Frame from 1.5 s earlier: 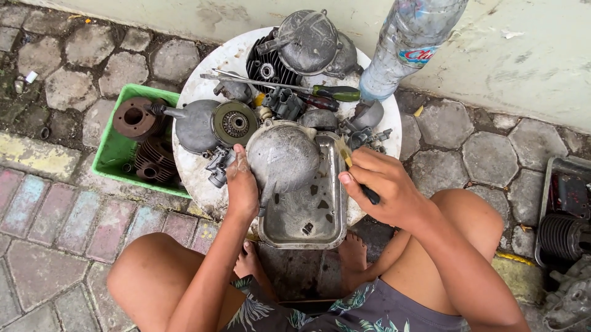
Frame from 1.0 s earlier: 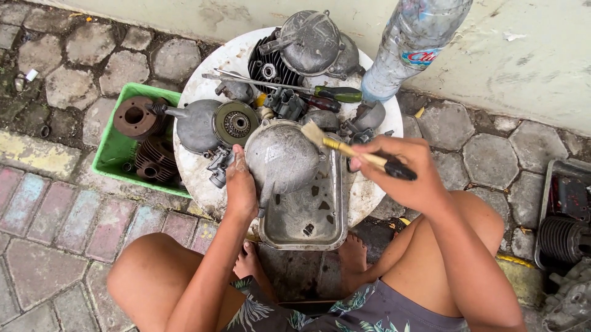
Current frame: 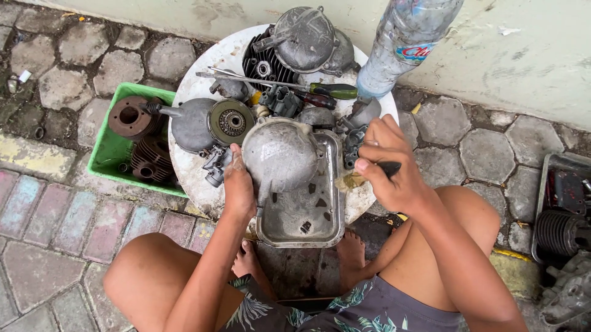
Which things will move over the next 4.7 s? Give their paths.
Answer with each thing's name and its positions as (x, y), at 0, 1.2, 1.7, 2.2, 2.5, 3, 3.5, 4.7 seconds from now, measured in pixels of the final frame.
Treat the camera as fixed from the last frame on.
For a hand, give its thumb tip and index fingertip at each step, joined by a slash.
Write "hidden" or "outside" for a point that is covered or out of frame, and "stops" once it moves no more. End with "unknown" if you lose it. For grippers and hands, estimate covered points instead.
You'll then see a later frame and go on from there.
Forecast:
round gray metal cover with spout: (279, 155) (279, 157) (280, 158) (271, 151) (276, 154) (277, 155) (278, 155) (266, 149)
paintbrush with black-tipped wooden handle: (365, 175) (355, 168) (357, 175) (370, 145) (361, 141) (349, 155) (364, 148) (337, 176)
left hand: (231, 137)/(258, 147) (232, 137)/(258, 150) (234, 138)/(256, 150) (223, 138)/(254, 149) (228, 136)/(258, 151) (229, 138)/(256, 151) (230, 138)/(258, 150) (226, 154)/(244, 157)
right hand: (359, 162)/(373, 178) (344, 157)/(328, 125) (347, 169)/(327, 176) (360, 140)/(368, 144) (373, 134)/(364, 135) (350, 158)/(338, 152) (364, 150)/(349, 145) (337, 187)/(327, 183)

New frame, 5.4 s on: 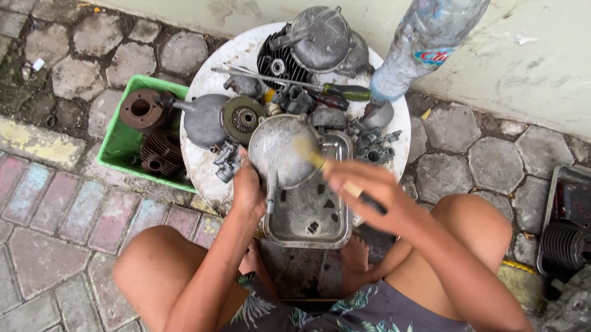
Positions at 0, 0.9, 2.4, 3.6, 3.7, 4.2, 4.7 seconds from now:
round gray metal cover with spout: (284, 152) (279, 145) (300, 161) stops
paintbrush with black-tipped wooden handle: (340, 178) (347, 186) (323, 194) (347, 189) (351, 171) (357, 172) (338, 183)
left hand: (244, 146)/(265, 154) (238, 147)/(264, 146) (265, 158)/(286, 161) (295, 151)/(303, 173) (288, 152)/(299, 174) (292, 159)/(301, 182) (270, 151)/(288, 171)
right hand: (335, 191)/(326, 189) (346, 195)/(337, 190) (324, 207)/(311, 203) (345, 188)/(332, 191) (349, 172)/(336, 172) (353, 173)/(341, 175) (335, 186)/(323, 187)

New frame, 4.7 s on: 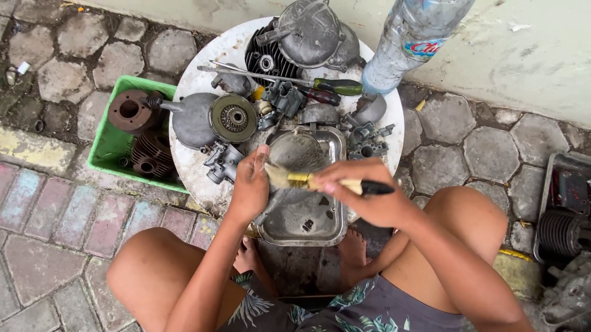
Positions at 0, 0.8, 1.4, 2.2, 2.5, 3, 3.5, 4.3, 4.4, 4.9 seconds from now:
round gray metal cover with spout: (295, 164) (288, 164) (291, 169) (290, 158) (278, 157) (272, 166) (263, 160) (273, 163) (273, 160) (280, 161)
paintbrush with black-tipped wooden handle: (330, 183) (347, 148) (351, 148) (350, 150) (352, 146) (342, 177) (332, 201) (332, 214) (328, 230) (354, 183)
left hand: (261, 151)/(280, 171) (255, 142)/(269, 153) (266, 148)/(268, 177) (253, 139)/(261, 150) (233, 139)/(261, 150) (224, 150)/(253, 150) (223, 165)/(246, 162) (238, 165)/(257, 168) (238, 166)/(256, 171) (243, 166)/(259, 165)
right hand: (327, 186)/(314, 188) (345, 153)/(334, 155) (352, 152)/(342, 154) (347, 157)/(334, 153) (345, 152)/(334, 140) (343, 186)/(328, 184) (327, 207)/(314, 211) (331, 227)/(318, 225) (324, 244)/(312, 241) (358, 198)/(343, 195)

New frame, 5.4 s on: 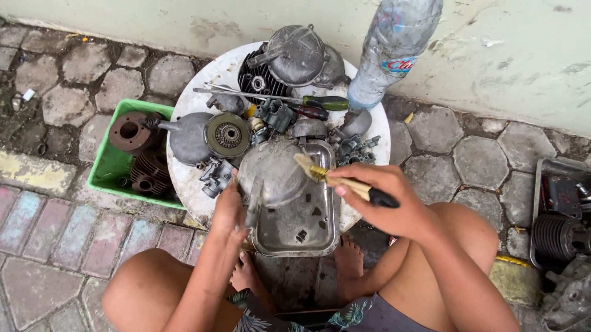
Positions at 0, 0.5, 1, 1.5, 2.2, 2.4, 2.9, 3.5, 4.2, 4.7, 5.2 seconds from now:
round gray metal cover with spout: (273, 173) (260, 180) (256, 173) (269, 177) (282, 180) (286, 180) (287, 186) (276, 178) (266, 175) (262, 170) (256, 173)
paintbrush with black-tipped wooden handle: (346, 183) (344, 184) (334, 204) (299, 246) (327, 205) (314, 215) (332, 180) (342, 175) (341, 180) (357, 179) (357, 167)
left hand: (231, 180)/(248, 182) (222, 173)/(245, 172) (219, 176)/(237, 173) (241, 162)/(259, 177) (241, 170)/(257, 174) (251, 174)/(273, 186) (246, 176)/(267, 182) (236, 180)/(235, 164) (227, 159)/(244, 157) (213, 169)/(222, 161) (215, 162)/(225, 162)
right hand: (342, 193)/(328, 183) (342, 187)/(325, 184) (332, 213)/(315, 206) (299, 257)/(289, 252) (328, 219)/(319, 217) (317, 225)/(302, 225) (333, 193)/(321, 191) (338, 186)/(327, 182) (342, 189)/(323, 178) (356, 175)/(345, 173) (355, 163)/(341, 161)

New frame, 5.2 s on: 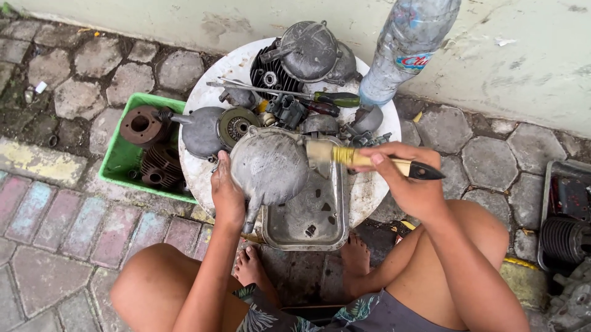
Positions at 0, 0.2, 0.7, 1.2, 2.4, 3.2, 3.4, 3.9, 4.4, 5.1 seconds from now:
round gray metal cover with spout: (269, 167) (269, 169) (262, 163) (259, 158) (266, 161) (281, 168) (287, 170) (293, 173) (301, 178) (300, 177)
paintbrush with black-tipped wooden handle: (373, 160) (364, 181) (352, 187) (349, 181) (323, 214) (320, 212) (334, 185) (339, 179) (334, 187) (334, 189)
left hand: (229, 154)/(238, 155) (221, 159)/(230, 160) (211, 166)/(218, 157) (212, 159)/(237, 157) (230, 155)/(245, 152) (244, 155)/(250, 156) (250, 159)/(260, 158) (260, 164)/(274, 165) (267, 171)/(288, 188) (266, 172)/(287, 193)
right hand: (372, 157)/(357, 154) (359, 173)/(347, 174) (344, 191)/(332, 189) (346, 182)/(332, 178) (319, 223)/(317, 225) (317, 223)/(313, 224) (329, 199)/(323, 196) (336, 188)/(332, 188) (328, 194)/(324, 194) (330, 194)/(322, 195)

